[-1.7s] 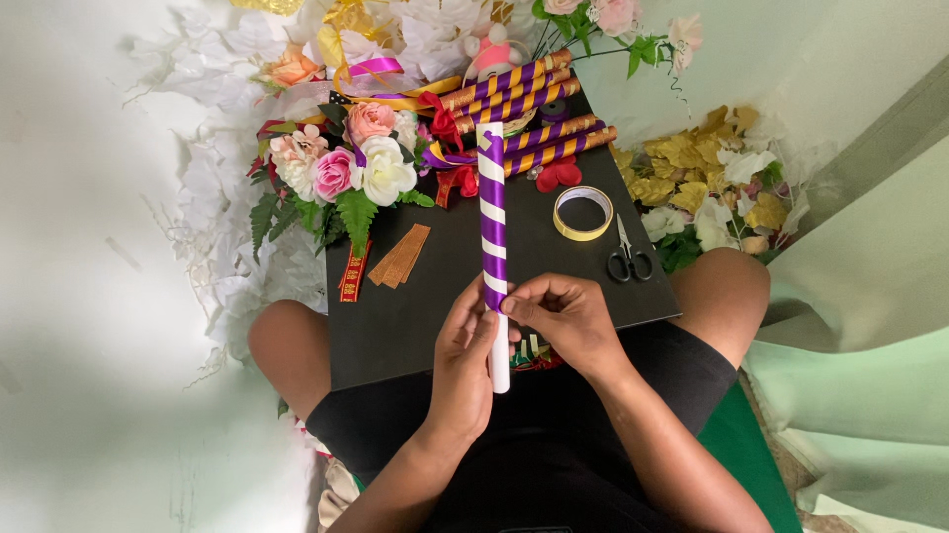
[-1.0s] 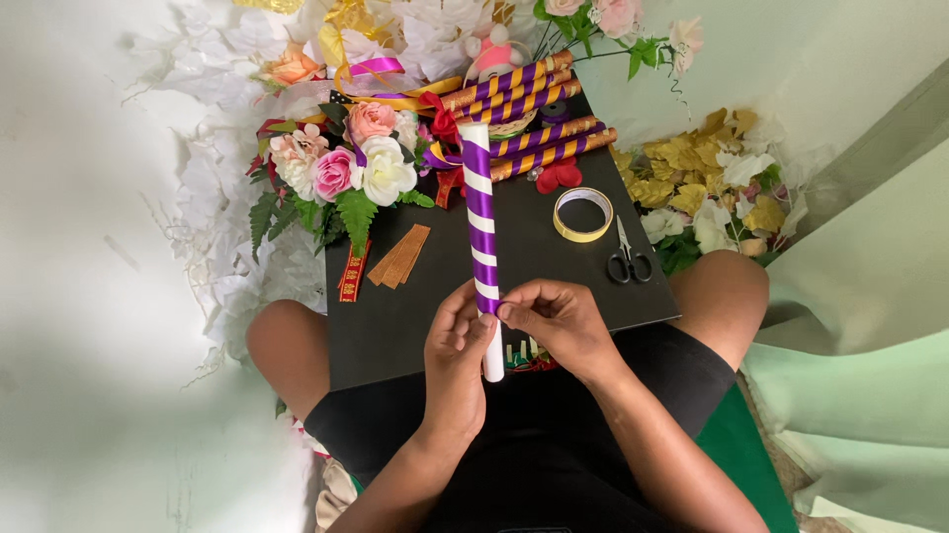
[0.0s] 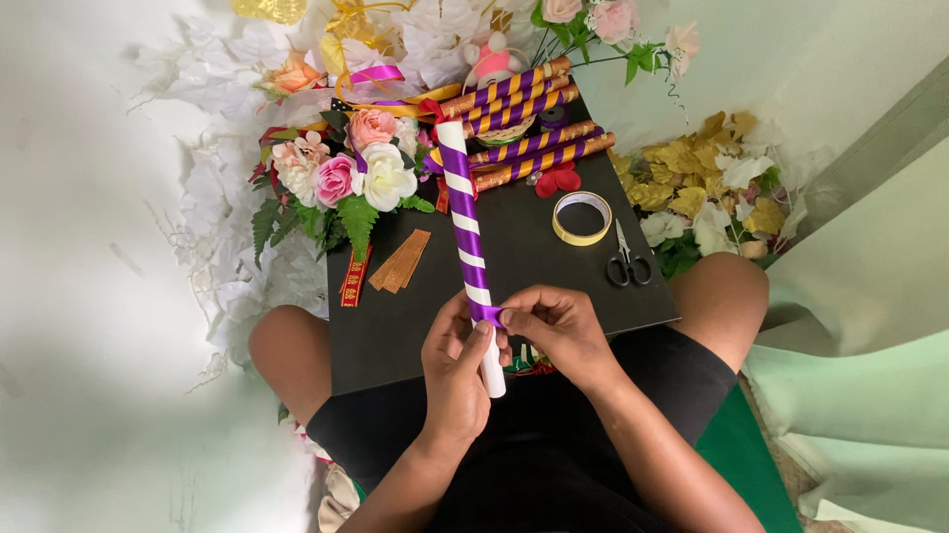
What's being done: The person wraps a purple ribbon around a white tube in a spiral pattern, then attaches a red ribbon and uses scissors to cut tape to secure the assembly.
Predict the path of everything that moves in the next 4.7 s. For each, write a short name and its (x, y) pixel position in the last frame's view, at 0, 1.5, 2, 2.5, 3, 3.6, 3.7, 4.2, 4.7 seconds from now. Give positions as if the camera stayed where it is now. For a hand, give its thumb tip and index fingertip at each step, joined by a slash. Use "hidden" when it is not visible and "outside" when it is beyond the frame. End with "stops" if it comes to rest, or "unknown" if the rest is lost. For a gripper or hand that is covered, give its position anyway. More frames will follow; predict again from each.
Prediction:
white tube with purple spiral ribbon: (472, 259) (481, 248) (492, 245) (471, 240) (445, 235) (462, 238) (469, 238) (493, 232) (524, 235)
small piece of tape: (534, 350) (534, 350) (534, 350) (534, 350) (535, 351) (516, 316) (513, 321) (499, 324) (501, 327)
left hand: (490, 324)/(483, 292) (486, 312)/(483, 281) (490, 314)/(483, 283) (485, 314)/(484, 288) (469, 311)/(468, 288) (478, 319)/(467, 284) (481, 322)/(468, 284) (493, 329)/(476, 285) (500, 327)/(487, 282)
right hand: (500, 318)/(495, 321) (505, 310)/(498, 311) (502, 314)/(502, 315) (506, 310)/(506, 299) (537, 355)/(534, 342) (519, 331)/(527, 322) (518, 336)/(522, 329) (507, 323)/(538, 284) (501, 325)/(527, 284)

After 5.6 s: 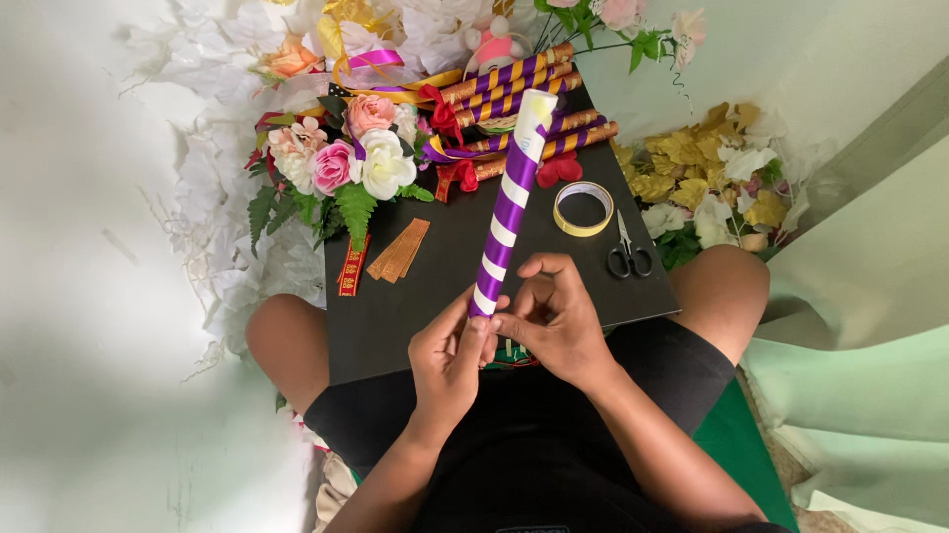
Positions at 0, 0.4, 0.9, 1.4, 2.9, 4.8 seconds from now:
white tube with purple spiral ribbon: (504, 230) (501, 240) (498, 239) (474, 249) (456, 257) (456, 252)
left hand: (482, 318)/(490, 281) (481, 310)/(510, 284) (482, 304)/(511, 285) (453, 299)/(443, 285) (438, 308)/(417, 274) (432, 305)/(424, 280)
right hand: (488, 323)/(521, 275) (484, 331)/(510, 260) (495, 325)/(499, 284) (601, 273)/(593, 264) (518, 228)/(509, 223) unknown

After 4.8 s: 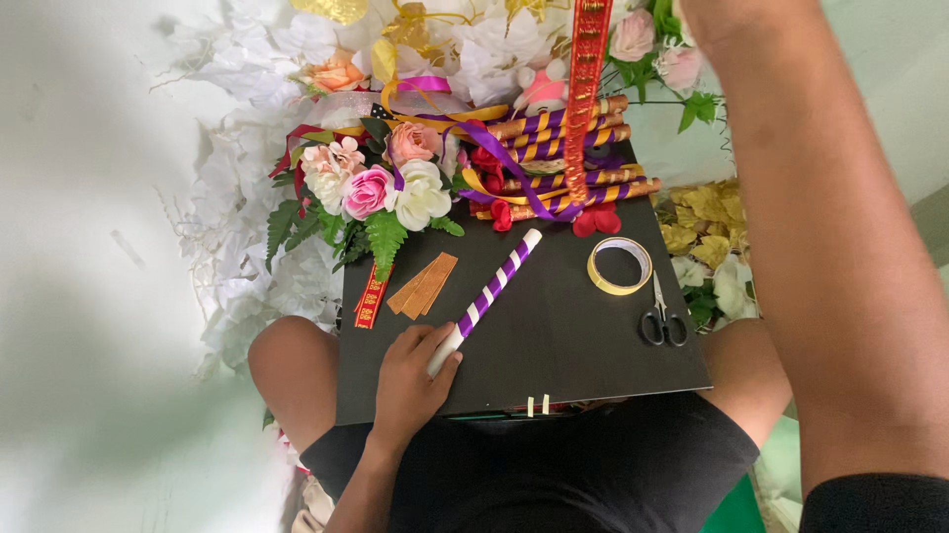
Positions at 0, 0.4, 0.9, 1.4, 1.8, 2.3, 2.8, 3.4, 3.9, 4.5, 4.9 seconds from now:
white tube with purple spiral ribbon: (486, 298) (534, 313) (534, 313) (534, 313) (534, 313) (534, 313) (534, 313) (534, 313) (534, 313) (537, 268) (531, 256)
long red ribbon with gold characters: hidden hidden (522, 366) (481, 351) (510, 398) (511, 404) (513, 403) (518, 397) (531, 360) (724, 317) (705, 321)
small piece of tape: (546, 404) (546, 404) (546, 404) (548, 405) (590, 336) (575, 315) (561, 310) (557, 295) (547, 273) (934, 247) (837, 252)
left hand: (457, 352)/(451, 324) (512, 337)/(443, 138) (533, 266)/(554, 247) (457, 247)/(469, 235) (520, 303)/(526, 301) (542, 312)/(547, 318) (547, 318)/(562, 308) (552, 299)/(557, 298) (543, 280)/(545, 289) (527, 276)/(517, 254) (520, 250)/(521, 230)

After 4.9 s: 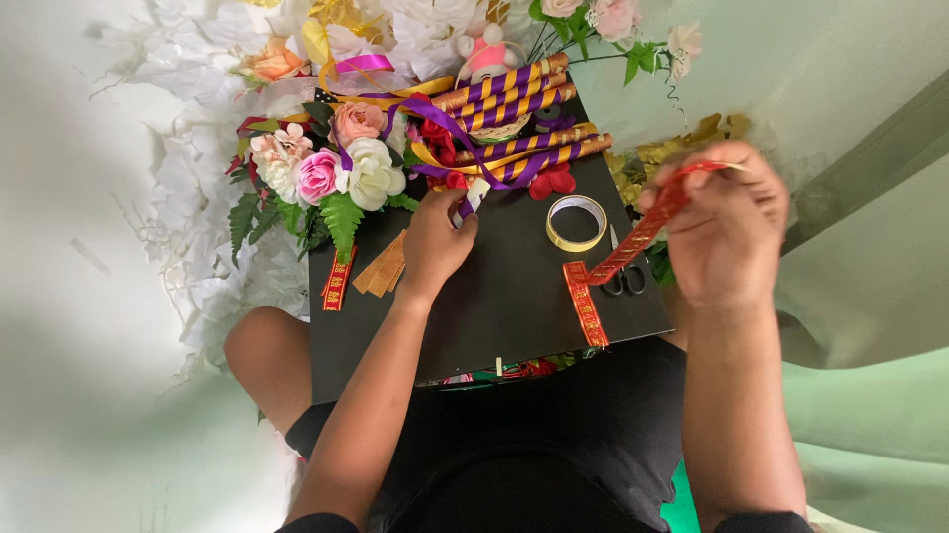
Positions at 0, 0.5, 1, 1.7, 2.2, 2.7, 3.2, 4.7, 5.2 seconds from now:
white tube with purple spiral ribbon: (463, 212) (433, 256) (433, 258) (436, 260) (440, 264) (439, 268) (436, 259) stops
long red ribbon with gold characters: (626, 252) (526, 290) (514, 284) (505, 285) (505, 283) (505, 285) (505, 282) (478, 203) (453, 200)
small piece of tape: (734, 166) (465, 188) (446, 188) (445, 176) hidden hidden hidden hidden hidden
left hand: (471, 216)/(471, 196) (467, 208)/(447, 151) (464, 221)/(457, 147) (450, 186)/(459, 148) (434, 182)/(443, 155) (430, 174)/(438, 155) (466, 218)/(446, 169) (449, 215)/(438, 163) (455, 225)/(445, 178)
right hand: (684, 179)/(689, 173) (484, 206)/(488, 194) (471, 199)/(474, 195) (457, 193)/(464, 192) (450, 196)/(457, 193) (443, 199)/(453, 195) (452, 191)/(461, 187) (456, 205)/(459, 206) (444, 205)/(457, 216)

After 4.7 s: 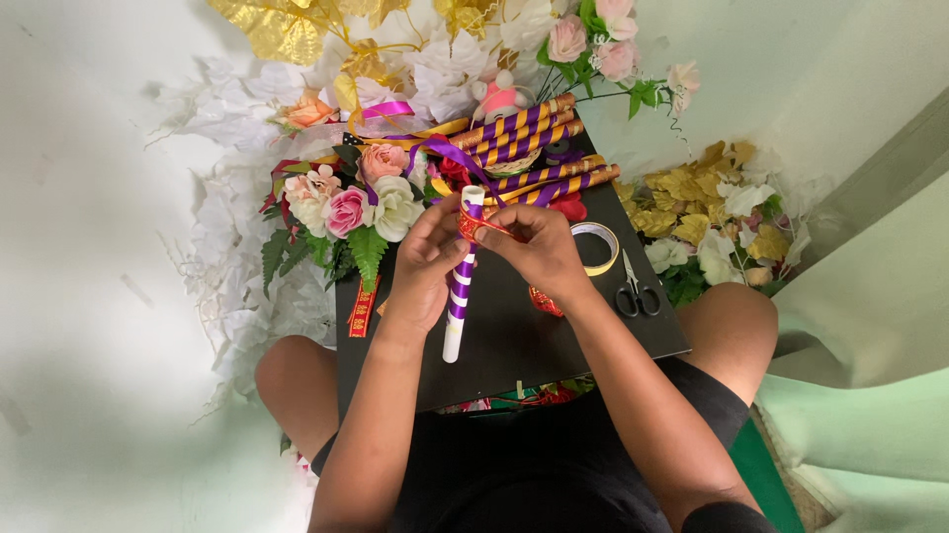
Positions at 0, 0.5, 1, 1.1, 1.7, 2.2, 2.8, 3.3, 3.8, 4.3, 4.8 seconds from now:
white tube with purple spiral ribbon: (463, 275) (460, 275) (466, 292) (465, 290) (473, 289) (474, 293) (473, 288) (472, 284) (470, 276) (471, 268) (476, 271)
long red ribbon with gold characters: (497, 230) (474, 227) (472, 244) (469, 242) (474, 240) (477, 242) (477, 247) (474, 246) (473, 244) (471, 243) (472, 234)
left hand: (470, 241)/(459, 194) (476, 251)/(466, 207) (481, 266)/(470, 223) (477, 265)/(467, 224) (484, 272)/(472, 227) (488, 280)/(477, 240) (476, 277)/(470, 239) (478, 273)/(473, 241) (479, 271)/(471, 240) (471, 266)/(468, 239) (482, 272)/(474, 237)
right hand: (476, 231)/(479, 232) (465, 232)/(478, 241) (465, 242)/(479, 254) (467, 243)/(479, 252) (470, 245)/(487, 261) (478, 243)/(491, 265) (483, 255)/(483, 256) (480, 249)/(489, 260) (479, 246)/(491, 263) stops

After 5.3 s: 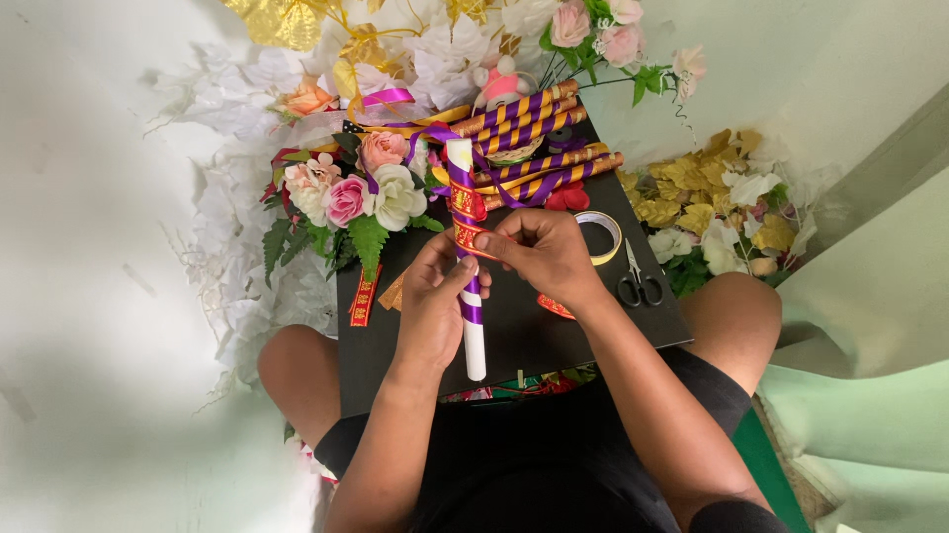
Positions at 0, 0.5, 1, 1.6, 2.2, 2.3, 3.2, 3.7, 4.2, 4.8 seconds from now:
white tube with purple spiral ribbon: (467, 261) (467, 258) (475, 256) (481, 255) (480, 247) (480, 245) (482, 242) (478, 238) stops
long red ribbon with gold characters: (469, 234) (470, 239) (474, 224) (476, 218) (477, 212) (476, 212) (478, 211) (475, 212) stops
left hand: (478, 257)/(472, 230) (471, 256)/(466, 228) (472, 255)/(473, 229) (494, 268)/(484, 230) (479, 260)/(476, 227) (480, 259)/(479, 227) (496, 264)/(485, 224) (485, 262)/(476, 226) (478, 262)/(471, 228) (487, 266)/(474, 227)
right hand: (481, 237)/(493, 248) (485, 242)/(486, 246) (484, 248)/(486, 243) (481, 243)/(496, 249) (486, 244)/(495, 245) (482, 245)/(493, 244) (480, 247)/(495, 249) (492, 253)/(493, 243) (484, 253)/(488, 241) (473, 252)/(482, 242)

